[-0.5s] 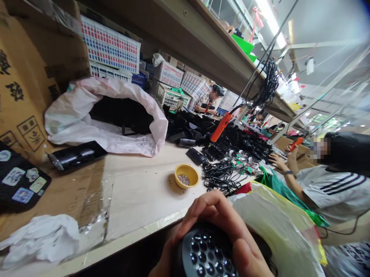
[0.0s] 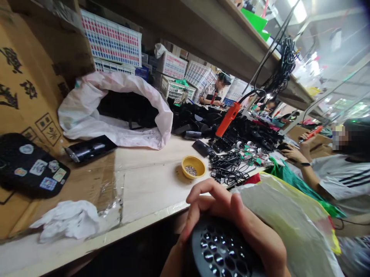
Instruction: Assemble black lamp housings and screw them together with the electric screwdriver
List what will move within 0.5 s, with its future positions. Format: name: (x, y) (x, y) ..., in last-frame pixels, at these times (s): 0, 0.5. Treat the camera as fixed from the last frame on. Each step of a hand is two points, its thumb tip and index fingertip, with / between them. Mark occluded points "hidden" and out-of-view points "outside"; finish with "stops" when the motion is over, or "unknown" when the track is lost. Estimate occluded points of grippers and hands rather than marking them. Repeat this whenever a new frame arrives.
black cylindrical lamp housing: (224, 249) (143, 209)
left hand: (190, 241)/(196, 253) (133, 205)/(149, 190)
right hand: (229, 186)/(193, 206) (172, 226)/(172, 235)

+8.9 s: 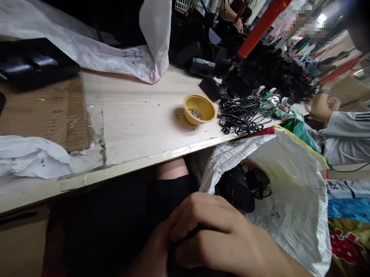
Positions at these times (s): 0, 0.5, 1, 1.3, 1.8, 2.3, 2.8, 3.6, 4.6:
black cylindrical lamp housing: (191, 254) (195, 231) (146, 144) (142, 134) (160, 136) (165, 141) (165, 141) (159, 139) (151, 140)
right hand: (191, 271)/(180, 273) (171, 241)/(185, 248) (188, 112)/(191, 115) (183, 117)/(187, 116) (198, 95)/(192, 95) (157, 102)/(159, 107) (157, 113)/(167, 101) (184, 112)/(188, 114) (168, 103)/(175, 115)

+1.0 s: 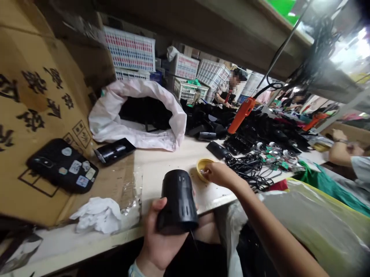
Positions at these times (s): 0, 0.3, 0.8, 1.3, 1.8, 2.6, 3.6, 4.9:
black cylindrical lamp housing: (177, 202) (173, 193) (185, 195) (188, 199) (189, 199) (184, 197) (180, 199) (185, 197)
left hand: (167, 196)/(185, 185) (160, 187)/(173, 179) (183, 190)/(172, 173) (184, 195)/(174, 174) (185, 197)/(177, 173) (183, 193)/(171, 175) (175, 197)/(185, 193) (181, 192)/(191, 189)
right hand: (203, 172)/(205, 174) (199, 174)/(202, 173) (208, 163)/(204, 162) (186, 176)/(187, 178) (187, 183)/(191, 175) (200, 170)/(203, 171) (192, 176)/(195, 180) (200, 173)/(202, 170)

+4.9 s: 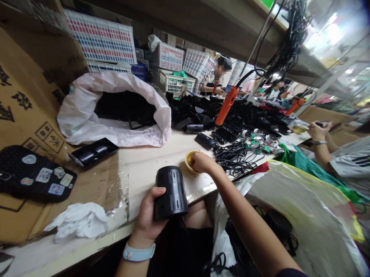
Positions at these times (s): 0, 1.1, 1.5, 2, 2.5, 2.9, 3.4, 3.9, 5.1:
black cylindrical lamp housing: (171, 192) (169, 191) (169, 191) (163, 195) stops
orange electric screwdriver: (227, 105) (227, 105) (227, 105) (227, 105) (227, 105) (227, 105) (227, 105) (227, 105) (221, 100)
left hand: (166, 188)/(176, 183) (170, 184)/(172, 177) (166, 184)/(170, 176) (153, 194)/(167, 176) (152, 194)/(166, 177) (153, 194)/(168, 175) (153, 193)/(168, 176) (152, 192)/(160, 186) (156, 191)/(164, 180)
right hand: (188, 166)/(190, 163) (173, 201)/(173, 197) (184, 166)/(187, 169) (190, 164)/(193, 161) (190, 169)/(196, 171) (198, 154)/(197, 150) (198, 158)/(200, 151) (181, 199)/(180, 181) (215, 107)/(229, 104)

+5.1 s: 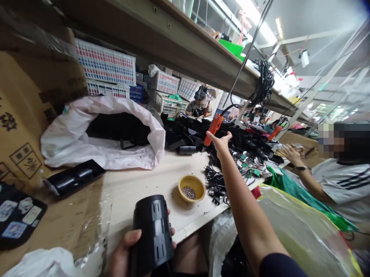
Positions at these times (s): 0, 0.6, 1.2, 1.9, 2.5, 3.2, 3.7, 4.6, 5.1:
black cylindrical lamp housing: (153, 233) (160, 237) (160, 238) (163, 240) (159, 234) (153, 227) (149, 229) (152, 233) (154, 233)
orange electric screwdriver: (213, 129) (198, 144) (166, 156) (167, 163) (207, 172) (185, 189) (169, 189) (214, 160) (200, 156)
left hand: (145, 230)/(155, 214) (153, 230)/(152, 211) (156, 230)/(156, 207) (162, 225)/(166, 208) (154, 223)/(161, 208) (150, 216)/(154, 207) (146, 217)/(152, 217) (142, 233)/(159, 216) (147, 224)/(164, 221)
right hand: (208, 133)/(220, 131) (174, 161)/(180, 148) (150, 186)/(159, 173) (171, 189)/(169, 171) (196, 174)/(203, 162) (169, 201)/(175, 185) (147, 218)/(156, 204) (195, 171)/(200, 162) (185, 171)/(192, 162)

